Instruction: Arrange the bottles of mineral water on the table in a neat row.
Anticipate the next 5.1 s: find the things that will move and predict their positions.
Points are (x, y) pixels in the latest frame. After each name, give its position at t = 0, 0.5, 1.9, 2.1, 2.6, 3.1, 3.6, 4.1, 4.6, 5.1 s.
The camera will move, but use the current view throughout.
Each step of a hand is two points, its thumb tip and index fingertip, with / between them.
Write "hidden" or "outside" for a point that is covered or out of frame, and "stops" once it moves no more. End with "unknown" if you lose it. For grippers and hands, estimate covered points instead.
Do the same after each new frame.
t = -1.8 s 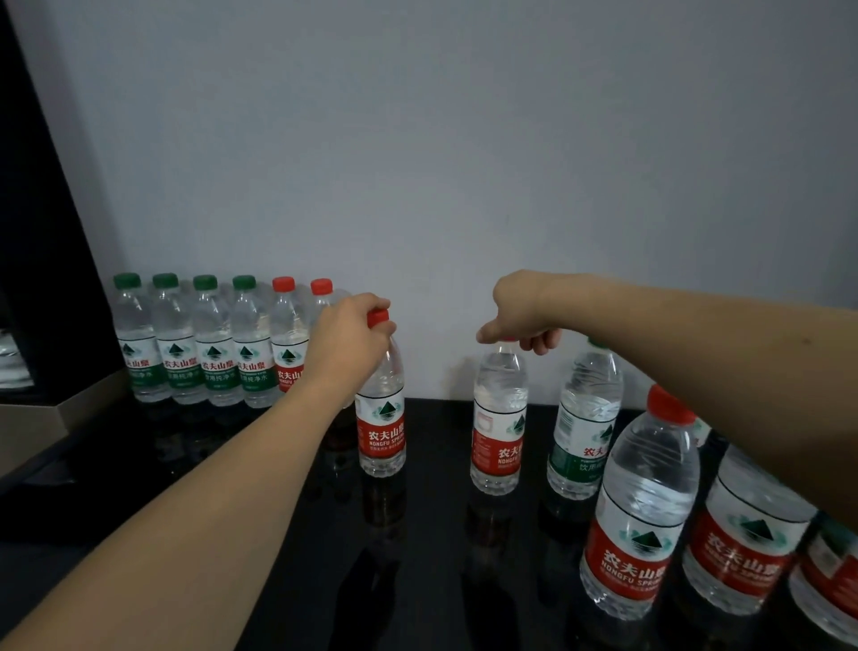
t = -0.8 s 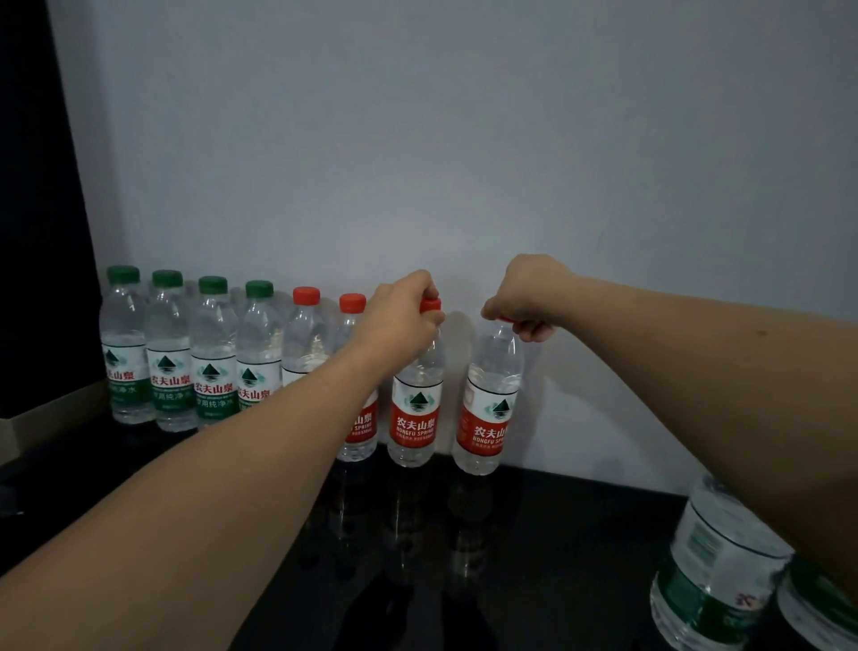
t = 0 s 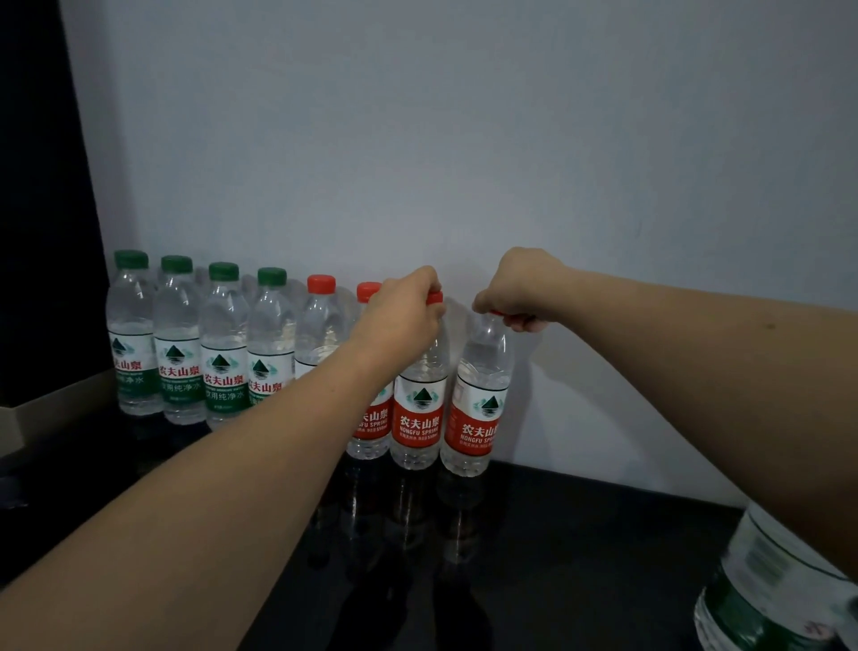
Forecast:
red-capped water bottle: (420, 389) (418, 393) (449, 379) stops
red-capped water bottle: (479, 395) (469, 396) (535, 383) stops
red-capped water bottle: outside outside outside outside outside outside hidden hidden (725, 160) (584, 345)
red-capped water bottle: outside outside outside outside outside outside hidden hidden outside (655, 366)
right hand: (485, 304)/(501, 309) (471, 303)/(484, 318) unknown

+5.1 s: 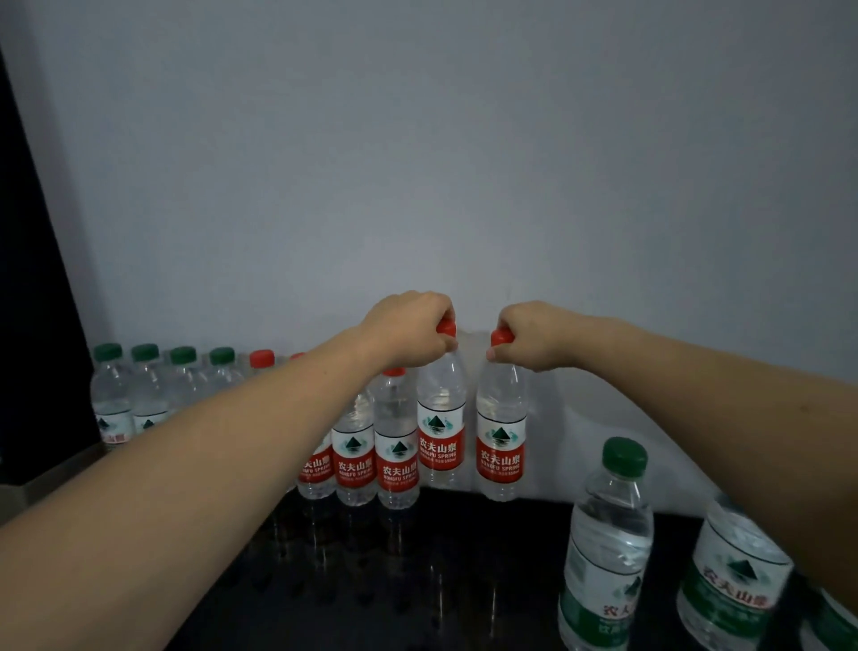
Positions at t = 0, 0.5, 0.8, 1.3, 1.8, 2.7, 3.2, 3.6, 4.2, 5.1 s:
red-capped water bottle: (441, 408) (440, 439) (440, 441) (438, 409) stops
red-capped water bottle: (501, 417) (487, 442) (484, 445) (500, 484) stops
green-capped water bottle: (606, 550) (606, 550) (606, 550) (606, 550) (606, 550) (606, 563) (598, 564) (568, 482) (537, 454) (539, 458)
green-capped water bottle: (735, 570) (735, 570) (735, 570) (735, 570) (735, 570) (764, 565) (752, 563) (671, 510) (598, 455) (596, 459)
left hand: (457, 340)/(448, 320) (455, 373)/(447, 356) (451, 375)/(447, 352) (430, 328)/(433, 314) (462, 255)/(456, 236) (670, 471)/(616, 446) (645, 483)/(609, 466) (603, 402)/(579, 386) (559, 387)/(542, 371) (554, 386)/(547, 366)
right hand: (484, 351)/(506, 342) (475, 385)/(494, 381) (473, 386)/(491, 379) (481, 371)/(492, 336) (615, 340)/(611, 293) (784, 473)/(786, 445) (759, 465)/(783, 476) (666, 408)/(683, 405) (586, 387)/(613, 387) (578, 388)/(600, 387)

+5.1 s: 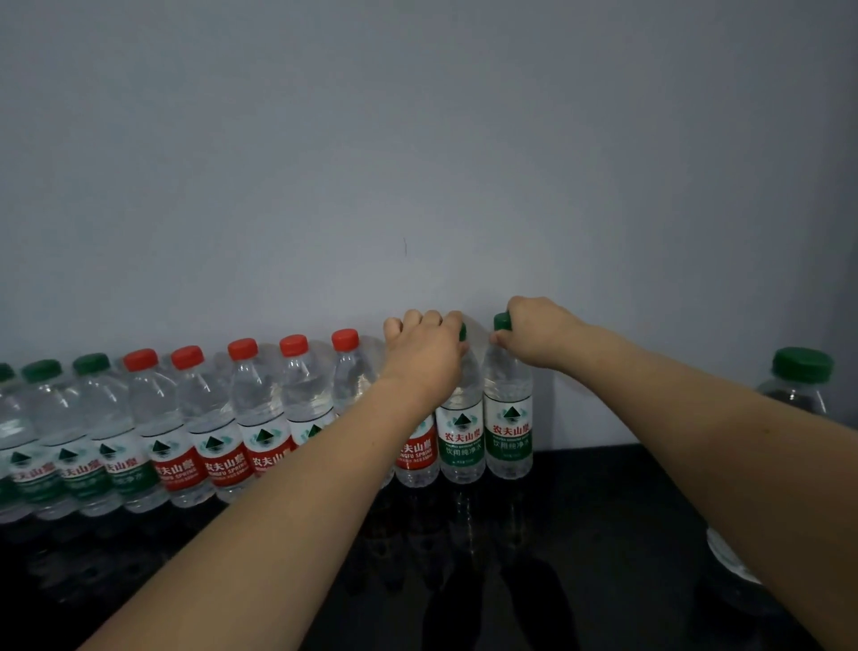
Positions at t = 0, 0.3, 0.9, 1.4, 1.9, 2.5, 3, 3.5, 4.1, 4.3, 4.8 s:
red-capped water bottle: outside outside outside outside outside (798, 526) (695, 261) (616, 274) (580, 368) (576, 382) (572, 391)
red-capped water bottle: outside outside outside outside outside outside outside (687, 276) (629, 368) (622, 380) (613, 389)
green-capped water bottle: (460, 409) (453, 404) (490, 415) stops
green-capped water bottle: (508, 400) (530, 403) stops
left hand: (464, 333)/(457, 313) (451, 325)/(439, 299) (641, 306)/(590, 275) outside outside outside/(815, 324) (707, 53)/(672, 59) (617, 175)/(609, 168) (584, 296)/(579, 284) (576, 312)/(564, 298) (571, 322)/(556, 307)
right hand: (490, 331)/(512, 327) (508, 314)/(532, 290) outside outside outside outside (817, 26)/outside (660, 177)/(706, 185) (611, 290)/(643, 300) (603, 307)/(634, 314) (594, 317)/(621, 327)

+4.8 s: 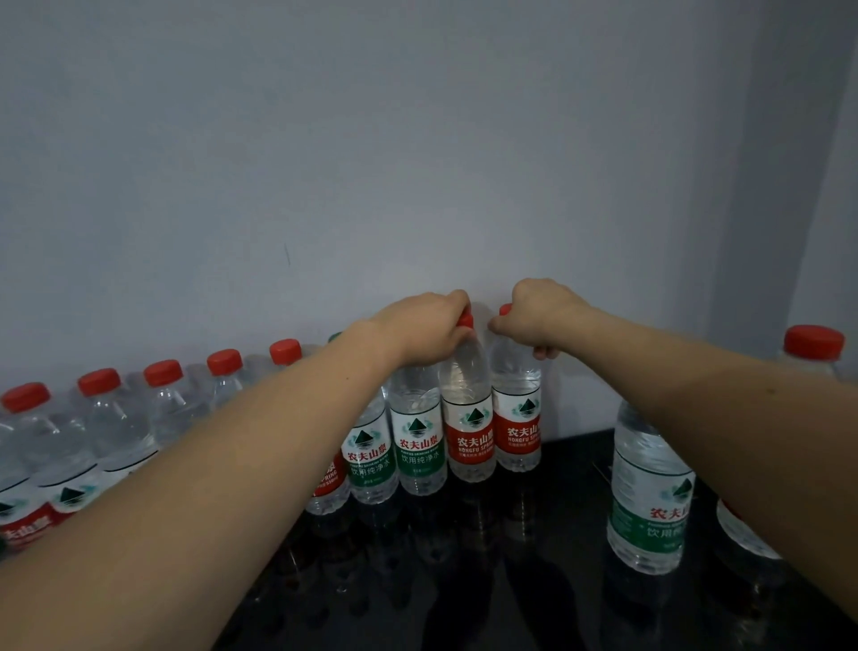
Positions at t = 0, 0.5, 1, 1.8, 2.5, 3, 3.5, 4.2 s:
red-capped water bottle: (468, 401) (465, 404) (519, 414) stops
green-capped water bottle: (652, 483) (652, 483) (652, 483) (672, 465) (580, 380) (570, 381) stops
red-capped water bottle: (757, 517) (757, 517) (757, 517) (782, 456) (632, 379) (617, 377) (621, 379) (613, 375)
left hand: (472, 328)/(458, 313) (471, 335)/(458, 321) (515, 291)/(502, 245) (701, 373)/(649, 362) (594, 306)/(572, 294) (576, 308)/(554, 295) stops
right hand: (496, 322)/(521, 329) (487, 323)/(518, 335) (622, 240)/(627, 232) (776, 335)/(815, 356) (612, 295)/(644, 297) (592, 301)/(624, 306) (593, 298)/(628, 303) (589, 297)/(620, 303)

